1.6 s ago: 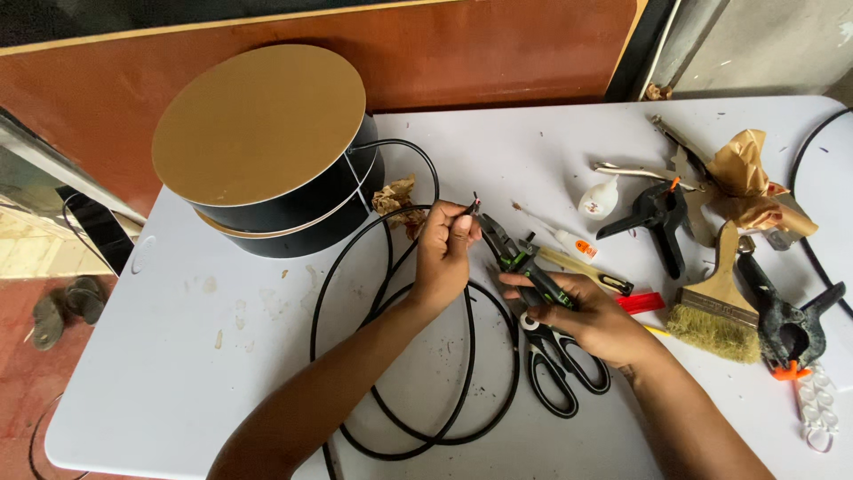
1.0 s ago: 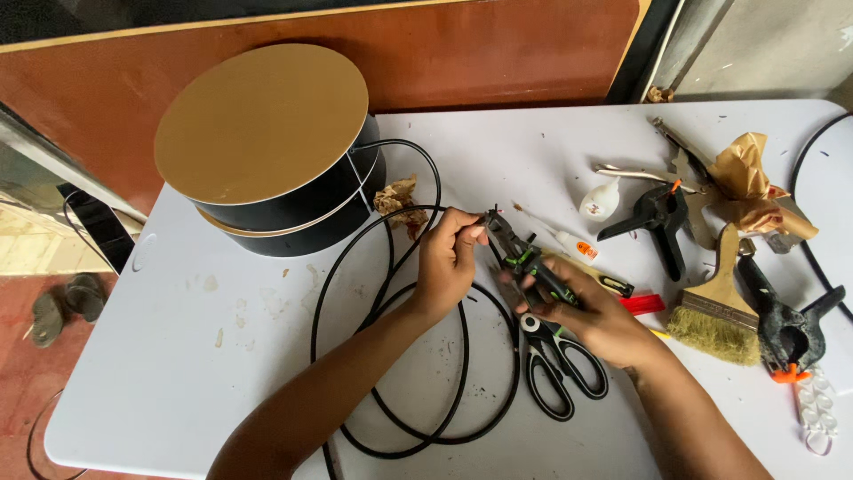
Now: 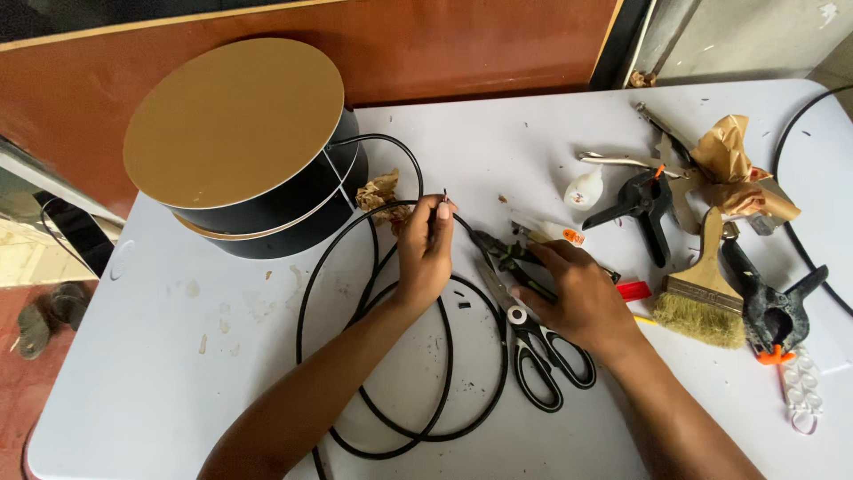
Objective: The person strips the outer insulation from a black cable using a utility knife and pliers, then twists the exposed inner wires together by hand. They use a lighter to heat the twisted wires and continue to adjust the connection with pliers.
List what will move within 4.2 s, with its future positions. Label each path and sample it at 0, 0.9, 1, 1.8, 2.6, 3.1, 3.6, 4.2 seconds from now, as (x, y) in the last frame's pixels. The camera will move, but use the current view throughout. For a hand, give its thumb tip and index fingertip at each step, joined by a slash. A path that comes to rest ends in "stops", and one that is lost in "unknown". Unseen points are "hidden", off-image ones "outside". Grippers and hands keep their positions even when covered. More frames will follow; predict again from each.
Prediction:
red lighter: (632, 289) (632, 289) (632, 289) hidden (602, 289) (618, 273) (540, 235) (531, 235)
left hand: (440, 206)/(456, 212) (501, 234)/(510, 227) (494, 220)/(512, 215) (491, 226)/(493, 242) (475, 231)/(476, 249) (481, 237)/(483, 233) (479, 232)/(480, 247) (497, 244)/(488, 257)
right hand: (518, 291)/(527, 248) (524, 240)/(523, 246) (526, 227)/(520, 235) (568, 269)/(572, 258) (600, 285)/(612, 291) (595, 288)/(587, 276) (538, 253)/(536, 223) (531, 233)/(535, 246)

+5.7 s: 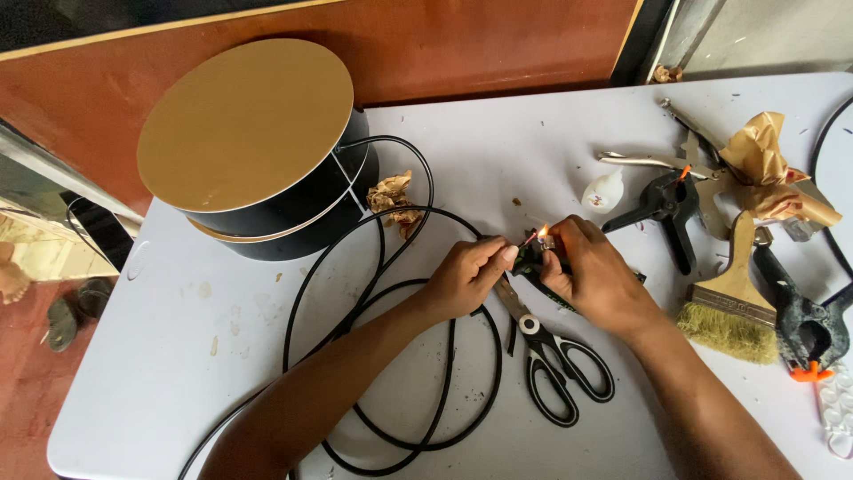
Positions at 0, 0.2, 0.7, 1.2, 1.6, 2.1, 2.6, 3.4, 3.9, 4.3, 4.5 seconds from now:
red lighter: (553, 248) (552, 250) (553, 252) (548, 256) (547, 259) (550, 258) (595, 255) (669, 260) stops
left hand: (511, 247)/(509, 270) (514, 248)/(510, 274) (513, 249)/(505, 280) (512, 251)/(504, 283) (516, 255)/(510, 272) (515, 258)/(503, 270) (501, 242)/(482, 262) (520, 262)/(507, 270) (526, 257)/(503, 273) (539, 284)/(511, 294) (526, 276)/(503, 289)
right hand: (545, 253)/(550, 242) (542, 256)/(550, 249) (537, 256)/(550, 251) (539, 265)/(546, 257) (538, 267)/(547, 267) (536, 261)/(550, 271) (579, 252)/(596, 247) (536, 262)/(542, 257) (541, 252)/(552, 248) (572, 235)/(585, 229) (581, 227)/(580, 226)

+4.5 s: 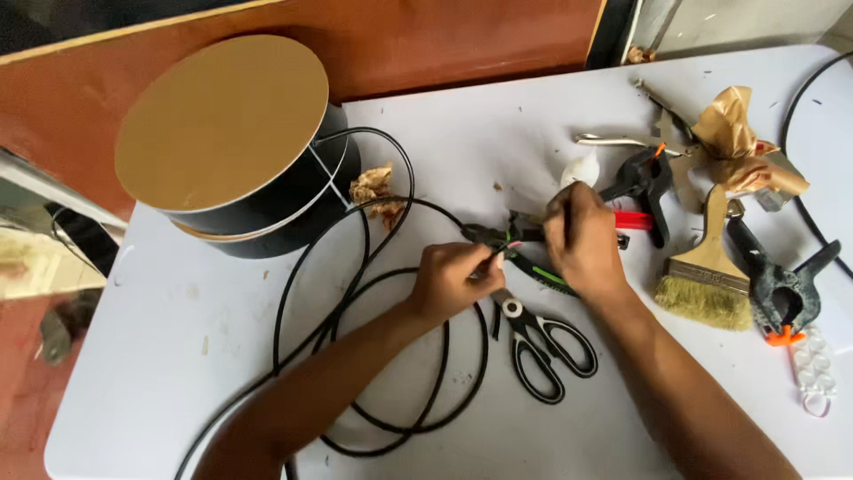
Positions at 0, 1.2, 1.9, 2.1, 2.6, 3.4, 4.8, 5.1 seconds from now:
left hand: (502, 257)/(481, 271) (504, 248)/(484, 267) (510, 259)/(484, 278) (511, 285)/(487, 298) (490, 248)/(478, 265) (498, 247)/(501, 235) (496, 257)/(499, 254) (496, 255)/(500, 252)
right hand: (556, 208)/(555, 207) (514, 241)/(521, 241) (537, 225)/(548, 224) (563, 223)/(575, 219) (533, 223)/(532, 199) (522, 233)/(519, 243) (503, 255)/(498, 243) (498, 262)/(494, 245)

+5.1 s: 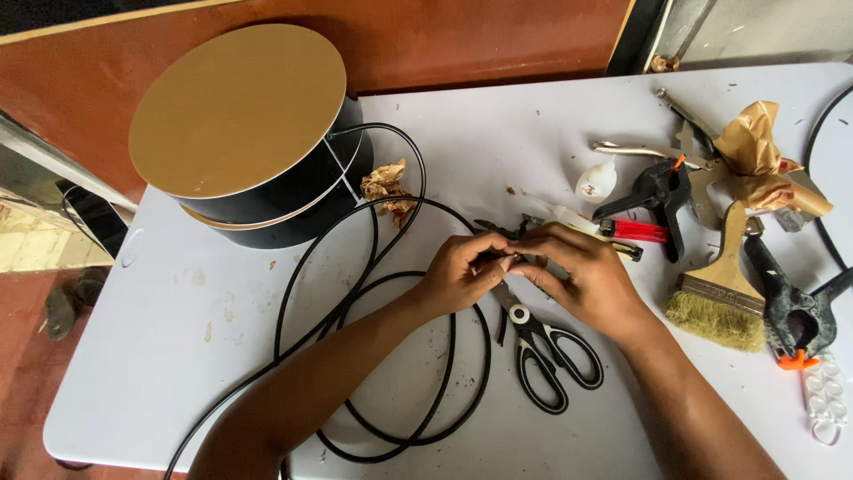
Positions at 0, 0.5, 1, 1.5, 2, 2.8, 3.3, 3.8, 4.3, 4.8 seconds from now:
left hand: (507, 259)/(511, 256) (515, 266)/(516, 258) (511, 273)/(508, 270) (510, 264)/(498, 259) (497, 244)/(497, 273) (503, 256)/(501, 271) (503, 261)/(496, 282) (520, 259)/(490, 274) (506, 253)/(482, 279) (502, 245)/(491, 282)
right hand: (511, 268)/(507, 249) (522, 259)/(527, 262) (509, 263)/(517, 264) (499, 269)/(507, 260) (502, 264)/(499, 274) (517, 255)/(515, 280) (518, 265)/(520, 290) (519, 262)/(534, 277) (522, 251)/(521, 286) (519, 251)/(517, 282)

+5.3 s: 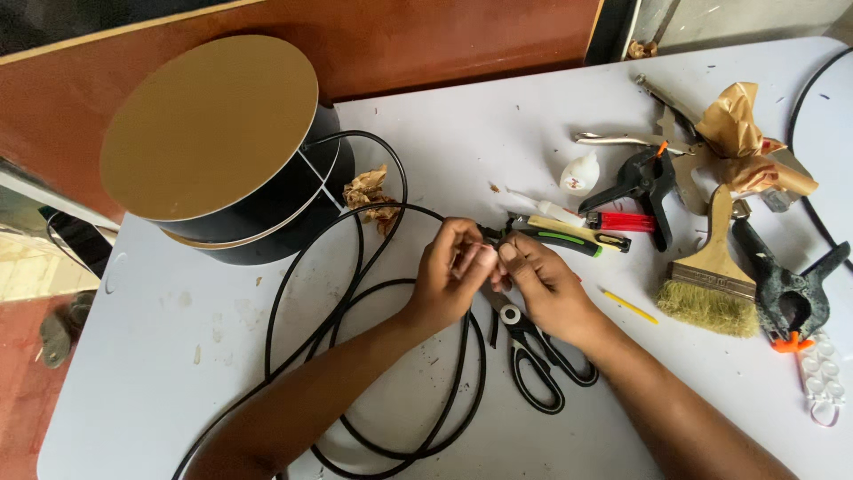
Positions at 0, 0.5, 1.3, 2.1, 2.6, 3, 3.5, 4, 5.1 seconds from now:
black cable: (357, 275) (358, 276) (369, 308) (400, 308) (363, 275) stops
cream utility knife: (572, 231) (572, 231) (572, 231) (572, 231) (572, 231) (563, 227) (553, 224) (553, 223) (544, 208)
black and white scissors: (525, 339) (525, 339) (547, 370) (527, 315) stops
left hand: (499, 252)/(493, 249) (476, 234)/(486, 272) (449, 248)/(426, 226) (423, 240)/(384, 191) (535, 268)/(540, 209) (522, 241)/(529, 231) (499, 231)/(512, 247) (491, 226)/(510, 247) (482, 213)/(493, 231)
right hand: (506, 246)/(500, 276) (497, 253)/(494, 280) (501, 332)/(497, 333) (520, 246)/(520, 235) (536, 234)/(537, 226) (562, 227)/(568, 213) (572, 246)/(575, 237) (586, 236)/(571, 227) (547, 227)/(537, 221)

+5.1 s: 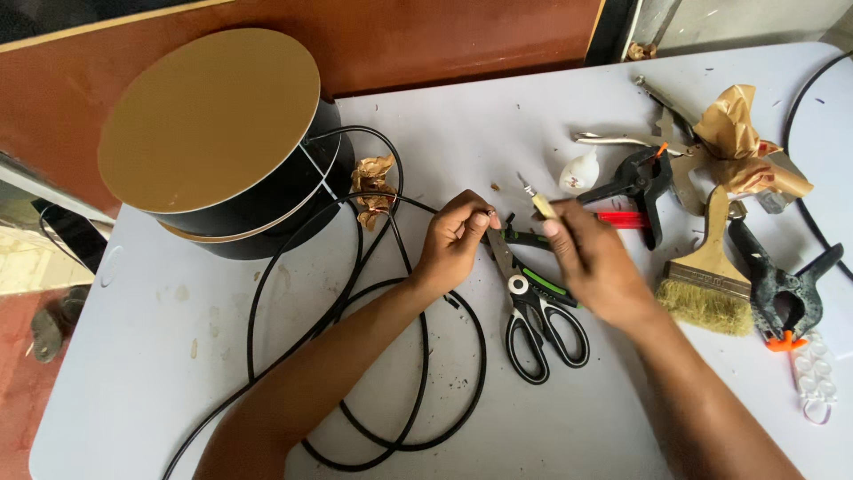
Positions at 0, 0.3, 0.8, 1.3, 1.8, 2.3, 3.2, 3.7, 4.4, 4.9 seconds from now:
cream utility knife: (544, 207) (518, 225) (510, 229) (506, 230) (506, 230) (505, 232) (514, 224) (504, 233) stops
right hand: (548, 225)/(538, 219) (522, 238)/(516, 239) (517, 248)/(515, 247) (517, 249)/(516, 252) (513, 248)/(510, 253) (513, 250)/(512, 257) (522, 237)/(521, 259) (511, 249)/(511, 257) stops

